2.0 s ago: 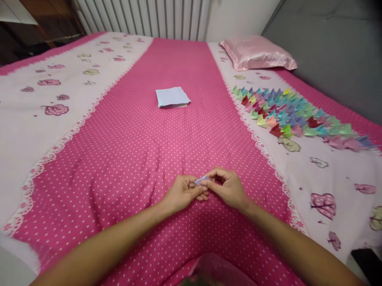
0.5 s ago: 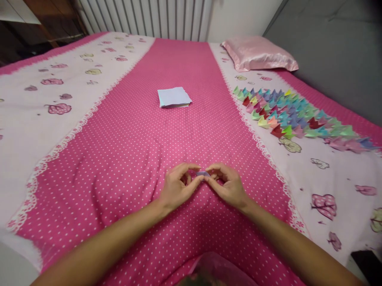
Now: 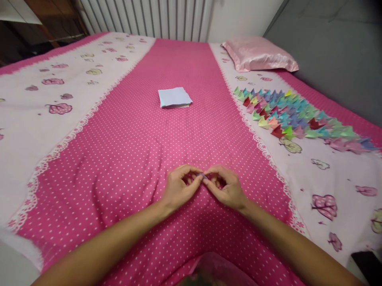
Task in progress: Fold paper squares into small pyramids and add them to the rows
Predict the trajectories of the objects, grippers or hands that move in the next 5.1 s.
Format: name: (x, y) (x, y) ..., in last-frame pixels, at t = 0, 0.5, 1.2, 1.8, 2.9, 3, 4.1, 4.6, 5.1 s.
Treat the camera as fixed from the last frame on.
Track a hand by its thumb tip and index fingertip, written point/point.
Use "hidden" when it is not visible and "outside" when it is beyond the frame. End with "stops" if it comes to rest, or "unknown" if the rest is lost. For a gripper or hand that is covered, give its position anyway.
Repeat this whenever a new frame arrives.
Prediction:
small folded purple paper pyramid: (202, 176) (204, 179) (205, 180) (206, 180) (203, 184) stops
left hand: (202, 177)/(203, 174) (204, 178)/(207, 175) (204, 176)/(208, 174) (202, 180)/(207, 178) (194, 184)/(199, 183) (194, 185)/(200, 183) (196, 184)/(200, 185) (194, 183)/(195, 182) (195, 186)/(199, 180)
right hand: (206, 180)/(205, 176) (209, 181)/(206, 179) (210, 181)/(205, 178) (210, 183)/(207, 184) (211, 189)/(214, 193) (210, 189)/(212, 192) (209, 191)/(208, 189) (207, 191)/(205, 188) (203, 190)/(202, 186)

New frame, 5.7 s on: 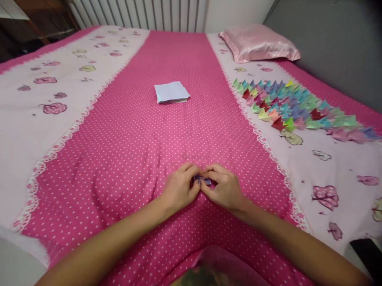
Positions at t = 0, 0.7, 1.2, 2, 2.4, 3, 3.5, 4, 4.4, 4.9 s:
small folded purple paper pyramid: (202, 180) (200, 172) (200, 171) (201, 171) (202, 169) (203, 172) (199, 172) stops
left hand: (196, 181)/(202, 179) (195, 173)/(197, 175) (195, 173)/(199, 174) (197, 172)/(202, 171) (196, 173)/(199, 175) (194, 172)/(196, 175) (192, 171)/(195, 173) (192, 170)/(193, 173) stops
right hand: (203, 181)/(201, 181) (206, 173)/(202, 174) (206, 169)/(199, 170) (204, 175)/(196, 172) (204, 176)/(204, 175) (208, 175)/(205, 174) (203, 171)/(197, 172) (204, 171)/(201, 172) stops

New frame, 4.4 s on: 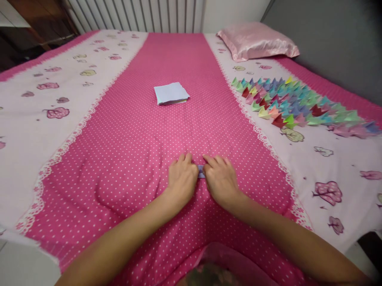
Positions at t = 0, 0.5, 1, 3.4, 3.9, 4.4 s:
small folded purple paper pyramid: (201, 171) (200, 171) (322, 127) stops
left hand: (192, 169)/(191, 173) (194, 169)/(193, 174) (178, 148)/(178, 149) unknown
right hand: (206, 170)/(204, 172) (206, 170)/(203, 172) (209, 178)/(204, 162) (367, 119)/(363, 109) (300, 101)/(303, 90) (204, 102)/(201, 97)

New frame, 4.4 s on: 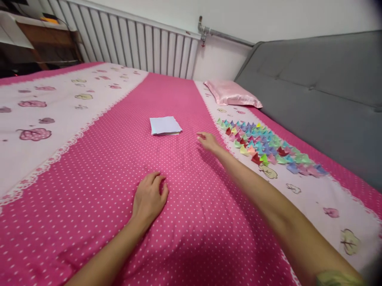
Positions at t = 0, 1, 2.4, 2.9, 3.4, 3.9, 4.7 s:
lavender paper square: (165, 125) (176, 138) (198, 189) (201, 194) (188, 171) (116, 135) (107, 133)
right hand: (198, 138)/(196, 134) (200, 135)/(197, 136) (217, 185)/(212, 179) (235, 168)/(232, 158) (209, 257)/(195, 225) (206, 193)/(202, 175) outside/(78, 272)

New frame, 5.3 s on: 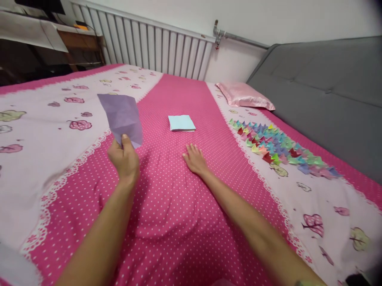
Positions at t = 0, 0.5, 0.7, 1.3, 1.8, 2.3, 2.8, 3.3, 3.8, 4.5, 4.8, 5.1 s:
lavender paper square: (122, 119) (135, 120) (137, 121) (163, 131) (212, 178) (217, 183) (213, 185) (216, 186) (218, 177) (219, 183) stops
left hand: (124, 135)/(130, 142) (133, 137)/(137, 147) (134, 138)/(137, 148) (158, 146)/(162, 146) (202, 187)/(211, 182) (223, 209)/(219, 185) (215, 197)/(205, 172) (206, 185)/(194, 166) (200, 178)/(193, 162) (202, 179)/(196, 165) (204, 181)/(199, 165) (212, 183)/(207, 166)
right hand: (182, 153)/(185, 144) (122, 204)/(115, 190) (122, 245)/(120, 234) (180, 224)/(173, 195) outside/(184, 276) (211, 190)/(206, 172) (209, 184)/(209, 168) (224, 166)/(222, 157) (235, 174)/(234, 168) (229, 175)/(228, 166) (231, 178)/(232, 169) (229, 178)/(230, 168)

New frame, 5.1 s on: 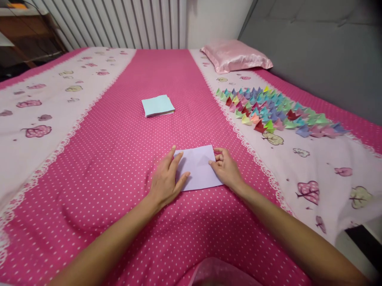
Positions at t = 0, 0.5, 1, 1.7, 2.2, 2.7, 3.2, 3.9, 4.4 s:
lavender paper square: (197, 168) (196, 168) (197, 168) (196, 168) (196, 167) (195, 169) (197, 169) (198, 168) (193, 158)
left hand: (188, 172)/(182, 154) (198, 179)/(198, 161) (196, 179)/(198, 161) (197, 181)/(196, 162) (196, 181)/(192, 159) (196, 183)/(187, 157) (178, 182)/(180, 162) (174, 184)/(184, 166) (179, 169)/(179, 167)
right hand: (211, 162)/(213, 151) (211, 163)/(215, 148) (215, 160)/(220, 145) (188, 168)/(186, 149) (184, 175)/(185, 154) (194, 172)/(198, 154) (218, 162)/(210, 150) (218, 165)/(209, 161) (212, 163)/(208, 161)

